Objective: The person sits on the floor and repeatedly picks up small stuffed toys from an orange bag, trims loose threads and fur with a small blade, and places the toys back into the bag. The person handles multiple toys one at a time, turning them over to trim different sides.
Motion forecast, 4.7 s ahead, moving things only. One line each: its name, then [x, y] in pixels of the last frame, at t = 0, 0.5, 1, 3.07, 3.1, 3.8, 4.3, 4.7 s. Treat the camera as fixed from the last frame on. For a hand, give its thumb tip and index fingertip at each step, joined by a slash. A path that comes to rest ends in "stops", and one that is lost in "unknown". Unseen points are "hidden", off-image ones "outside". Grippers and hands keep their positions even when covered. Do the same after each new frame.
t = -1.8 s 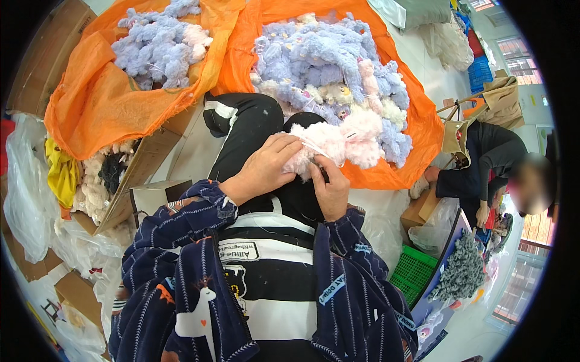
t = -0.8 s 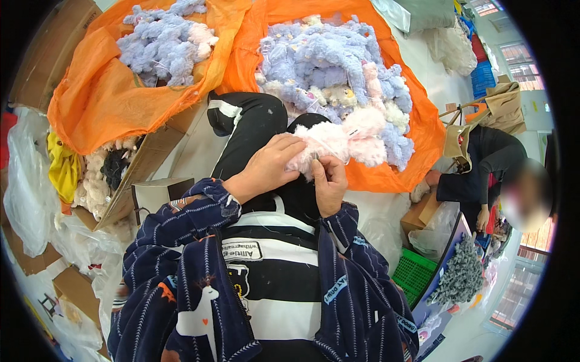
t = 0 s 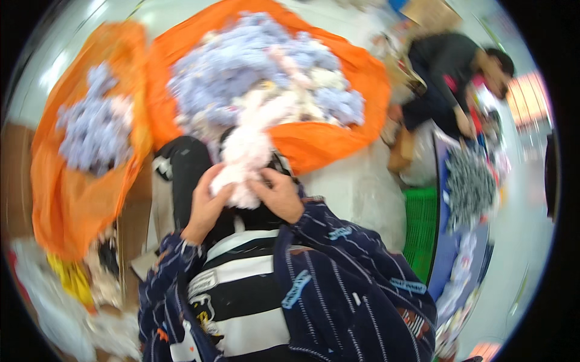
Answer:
pink plush bunny doll: [246, 152] [308, 168] [493, 214] [439, 289] stops
small dark thread snips: [266, 181] [287, 157] [464, 227] [264, 126] [260, 130] [262, 159] [273, 143] [270, 161]
lavender plush bunny doll: [465, 253] [465, 253] [465, 253] [233, 173] [237, 180] [235, 185] [251, 170] [241, 160]
left hand: [230, 187]/[224, 165] [193, 181]/[203, 170] [211, 180]/[217, 177] [215, 186]/[205, 162] [222, 187]/[219, 172] [197, 164]/[203, 151] [239, 204]/[238, 177] [243, 191]/[238, 172]
right hand: [250, 182]/[248, 175] [276, 158]/[266, 156] [481, 226]/[478, 226] [247, 138]/[250, 128] [242, 143]/[244, 135] [237, 168]/[237, 154] [253, 143]/[252, 133] [251, 166]/[253, 165]

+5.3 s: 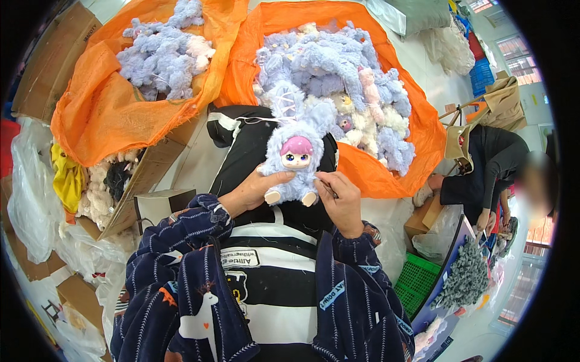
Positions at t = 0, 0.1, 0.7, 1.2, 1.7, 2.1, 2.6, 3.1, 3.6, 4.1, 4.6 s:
small dark thread snips: [327, 187] [325, 187] [312, 198] [317, 191] [331, 185] [310, 172] [311, 179] [312, 185] [313, 191] [327, 172] [326, 178]
lavender plush bunny doll: [295, 149] [292, 149] [288, 142] [290, 143] [290, 140] [299, 149] [304, 155] [300, 149] [288, 138] stops
left hand: [291, 174]/[298, 164] [290, 174]/[296, 164] [289, 167]/[295, 154] [289, 170]/[294, 156] [287, 169]/[292, 156] [295, 185]/[300, 163] [302, 193]/[304, 181] [299, 176]/[301, 161] [291, 164]/[298, 153] [283, 172]/[292, 164] [277, 163]/[285, 151]
right hand: [316, 185]/[320, 175] [313, 185]/[316, 177] [307, 199]/[307, 183] [303, 191]/[316, 186] [311, 183]/[326, 176] [297, 177]/[311, 145] [296, 173]/[306, 150] [303, 153]/[315, 143] [306, 188]/[313, 174] [312, 170]/[311, 166] [310, 174]/[310, 173]

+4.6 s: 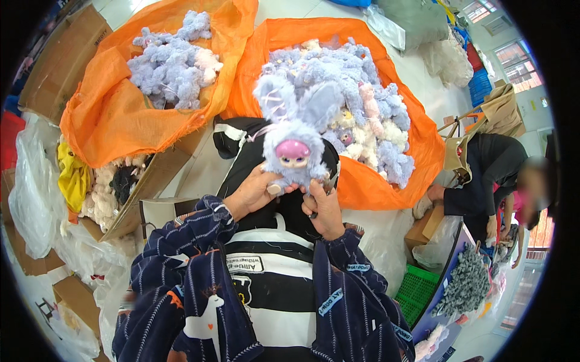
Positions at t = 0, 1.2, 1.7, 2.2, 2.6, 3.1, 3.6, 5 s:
small dark thread snips: [327, 186] [324, 190] [320, 178] [342, 157] [333, 155] [329, 156] hidden [341, 159]
lavender plush bunny doll: [294, 147] [291, 161] [154, 53] [168, 45] stops
lavender plush bunny doll: hidden hidden hidden [280, 130] [273, 136] [276, 132] [291, 144] [294, 179]
left hand: [281, 172]/[290, 161] [273, 153]/[282, 149] [165, 87]/[176, 83] [248, 119]/[250, 116] [282, 151]/[280, 148] [271, 133]/[273, 129] [300, 168]/[305, 156] [292, 141]/[293, 137]
right hand: [313, 182]/[312, 182] [301, 196]/[310, 176] [302, 177]/[297, 174] [329, 153]/[323, 150] [328, 153]/[315, 148] [317, 153]/[306, 150] [295, 164]/[303, 150] [324, 149]/[319, 154]

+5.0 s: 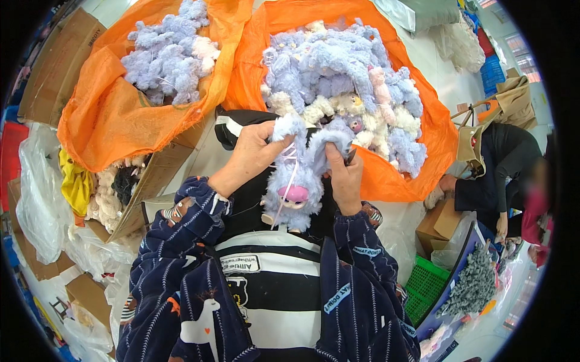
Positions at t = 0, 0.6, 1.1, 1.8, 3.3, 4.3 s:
small dark thread snips: [349, 157] [318, 179] [326, 177] [341, 178] [298, 200] [348, 211]
lavender plush bunny doll: [295, 181] [284, 178] [293, 170] [311, 153] [310, 141] [271, 86]
left hand: [292, 138]/[294, 133] [232, 155]/[235, 142] [282, 200]/[285, 203] [297, 181]/[299, 166] [305, 174]/[302, 158] [246, 122]/[248, 110]
right hand: [329, 146]/[324, 151] [296, 191]/[306, 168] [310, 177]/[310, 187] [323, 177]/[327, 171] [302, 201]/[303, 187] [332, 197]/[332, 195]

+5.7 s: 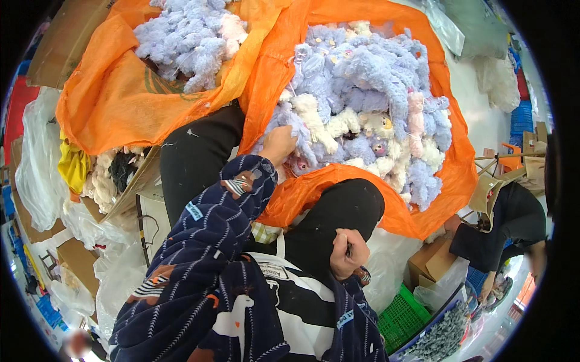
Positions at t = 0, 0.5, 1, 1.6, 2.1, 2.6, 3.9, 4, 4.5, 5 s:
small dark thread snips: [348, 249] [326, 236] [358, 235] [329, 245] [328, 244] [332, 242] hidden hidden hidden hidden
lavender plush bunny doll: [288, 136] [273, 222] [307, 217] [314, 204] [310, 205] [316, 199] [322, 213] [326, 214] [327, 216] [325, 230]
left hand: [296, 136]/[290, 136] [293, 237]/[319, 225] [292, 256]/[307, 222] [293, 224]/[306, 212] [295, 240]/[303, 223] [296, 230]/[299, 217] [310, 246]/[316, 214] [307, 246]/[315, 218] [309, 246]/[319, 223] [308, 251]/[317, 235]
right hand: [342, 233]/[340, 232] [298, 227]/[307, 210] [342, 219]/[348, 206] [307, 242]/[325, 218] [310, 239]/[320, 240] [318, 236]/[322, 229] [312, 243]/[330, 218] [312, 244]/[331, 219] [317, 232]/[335, 220] [314, 202]/[320, 201]

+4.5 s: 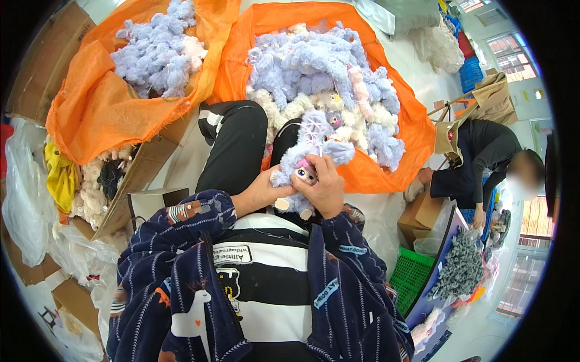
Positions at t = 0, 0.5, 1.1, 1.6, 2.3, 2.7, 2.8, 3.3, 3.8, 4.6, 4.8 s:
small dark thread snips: hidden hidden [323, 190] [311, 192] [286, 187] [320, 170] [319, 171] [312, 178] [338, 177] [319, 180] [318, 179]
lavender plush bunny doll: [304, 166] [306, 182] [286, 142] [290, 151] [269, 130] [280, 135] [280, 135] [275, 136] [165, 14] stops
left hand: [296, 191]/[298, 171] [297, 200]/[301, 186] [287, 168]/[292, 155] [287, 184]/[293, 168] [274, 141]/[275, 124] [291, 160]/[290, 138] [292, 159]/[288, 139] [278, 147]/[281, 135] [265, 92]/[266, 87] [243, 152]/[235, 151] [246, 153]/[237, 151]
right hand: [299, 175]/[311, 159] [289, 138]/[293, 143] [314, 194]/[316, 173] [308, 190]/[314, 183] [287, 183]/[287, 176] [296, 174]/[312, 155] [293, 173]/[312, 154] [291, 181]/[304, 158] [321, 167]/[322, 158] [305, 175]/[306, 169] [310, 172]/[310, 167]

